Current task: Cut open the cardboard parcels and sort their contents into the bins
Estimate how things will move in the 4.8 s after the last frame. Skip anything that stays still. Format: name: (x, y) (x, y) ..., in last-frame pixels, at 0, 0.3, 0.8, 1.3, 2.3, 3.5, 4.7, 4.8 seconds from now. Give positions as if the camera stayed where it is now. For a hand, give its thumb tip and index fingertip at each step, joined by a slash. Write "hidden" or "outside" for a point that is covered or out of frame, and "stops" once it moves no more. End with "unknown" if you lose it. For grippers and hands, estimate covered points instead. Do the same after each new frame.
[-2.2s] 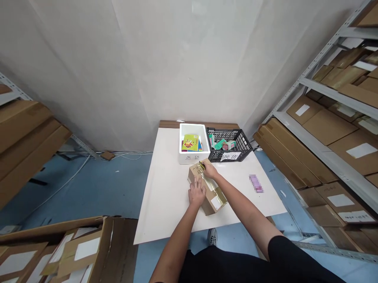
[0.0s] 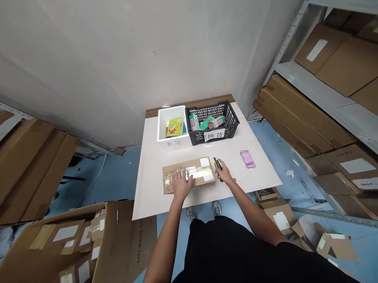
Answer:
taped cardboard parcel with several labels: (188, 175) (188, 174) (188, 174) (187, 174) (187, 174) (186, 168) (192, 168) (192, 168)
black and yellow utility knife: (218, 167) (218, 170) (216, 168) (214, 167) (217, 174) (207, 149) (217, 149) (221, 154)
left hand: (191, 176)/(185, 168) (197, 176)/(191, 167) (196, 176)/(190, 167) (196, 176)/(190, 167) (196, 176)/(190, 167) (180, 172)/(171, 168) (186, 168)/(183, 169) (189, 162)/(185, 160)
right hand: (216, 167)/(218, 159) (219, 175)/(216, 166) (217, 172)/(214, 164) (218, 173)/(213, 164) (219, 180)/(215, 171) (199, 152)/(209, 145) (214, 150)/(218, 144) (220, 155)/(222, 148)

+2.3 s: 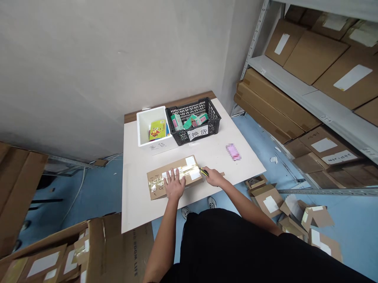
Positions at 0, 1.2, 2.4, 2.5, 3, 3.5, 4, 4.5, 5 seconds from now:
taped cardboard parcel with several labels: (174, 177) (172, 170) (178, 170) stops
black and yellow utility knife: (204, 172) (194, 149) (202, 147) (207, 151) (202, 156) (203, 158) (207, 161) (221, 175) (218, 166)
left hand: (184, 177)/(177, 169) (166, 176)/(157, 173) (172, 171)/(169, 172) (174, 165)/(171, 163) (183, 166)/(176, 160) unknown
right hand: (206, 177)/(202, 169) (184, 153)/(194, 145) (199, 148)/(203, 142) (205, 152)/(207, 146) (204, 159)/(199, 153) (204, 161)/(200, 156) (207, 166)/(203, 161) (218, 169)/(220, 173) (208, 166)/(209, 159)

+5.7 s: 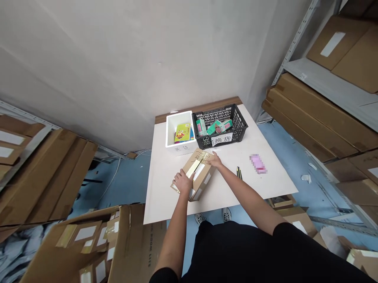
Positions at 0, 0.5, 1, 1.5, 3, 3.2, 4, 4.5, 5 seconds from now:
taped cardboard parcel with several labels: (194, 174) (197, 176) (194, 177) (177, 177) (178, 180) (177, 179) (162, 179) (150, 184) (147, 185)
red book: hidden hidden (192, 179) (192, 179) hidden (172, 188) (179, 170) (204, 179) (199, 174)
translucent bubble wrap sleeve: hidden hidden (191, 181) (191, 181) hidden (173, 188) (182, 168) (205, 176) (203, 172)
left hand: (192, 172)/(181, 170) (184, 170)/(183, 179) (173, 175)/(174, 179) (150, 185)/(149, 181) (171, 207)/(171, 206) (171, 207)/(170, 205) (147, 203)/(146, 204) (144, 206)/(145, 201) (190, 195)/(195, 191)
right hand: (206, 162)/(210, 151) (205, 162)/(212, 151) (197, 169)/(200, 158) (188, 172)/(186, 163) unknown

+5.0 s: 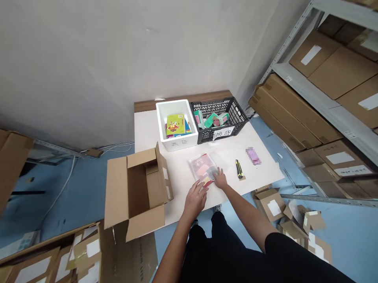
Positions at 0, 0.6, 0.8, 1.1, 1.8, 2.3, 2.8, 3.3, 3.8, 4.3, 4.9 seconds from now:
red book: (203, 169) (207, 169) (203, 170) (203, 170) (216, 168) (216, 150) (196, 134) (195, 142) (198, 140) (194, 140) (184, 128)
translucent bubble wrap sleeve: (206, 167) (194, 168) (184, 180) stops
left hand: (203, 193)/(209, 188) (193, 174)/(193, 177) (181, 188)/(178, 189) (207, 183)/(202, 182) (221, 180)/(215, 175) (213, 166)/(204, 157) (213, 152)/(201, 138) (189, 161)/(183, 140) (176, 151)/(171, 141) (178, 153)/(174, 139) (171, 139)/(165, 126)
right hand: (215, 181)/(213, 171) (212, 184)/(205, 178) (218, 182)/(212, 172) (221, 187)/(213, 176) (229, 169)/(226, 162) (244, 159)/(238, 150) (209, 159)/(205, 145) (208, 149)/(208, 136) (211, 156)/(209, 142) (198, 151)/(200, 134) (199, 129)/(197, 122)

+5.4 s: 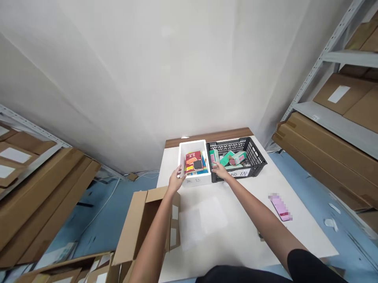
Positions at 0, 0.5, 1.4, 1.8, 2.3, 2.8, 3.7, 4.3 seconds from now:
taped cardboard parcel with several labels: (151, 230) (151, 230) (157, 225) (164, 225) (213, 221) outside outside hidden
translucent bubble wrap sleeve: (203, 220) (206, 221) (178, 214) (157, 241) (210, 233) outside hidden hidden
left hand: (186, 175)/(182, 165) (206, 248)/(201, 236) (153, 249)/(148, 232) (160, 277)/(158, 265) (200, 269)/(204, 265) outside outside outside
right hand: (209, 166)/(209, 162) (229, 238)/(220, 225) (182, 225)/(182, 219) (162, 252)/(158, 251) (234, 271)/(229, 263) outside outside outside/(194, 265)

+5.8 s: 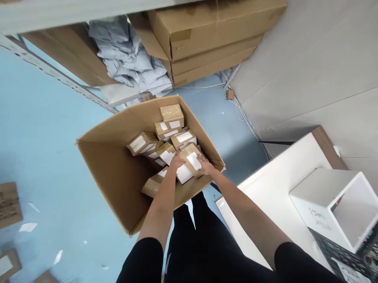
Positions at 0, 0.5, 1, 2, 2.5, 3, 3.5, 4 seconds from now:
small cardboard parcel with white label: (193, 160) (194, 161) (188, 160) (201, 179) (267, 242) (277, 240) (297, 253) (296, 250)
right hand: (199, 170)/(196, 157) (202, 170)/(205, 158) (200, 168)/(201, 158) (226, 192)/(232, 174) (274, 257)/(280, 248) (272, 268)/(278, 257) (273, 280)/(279, 264) outside

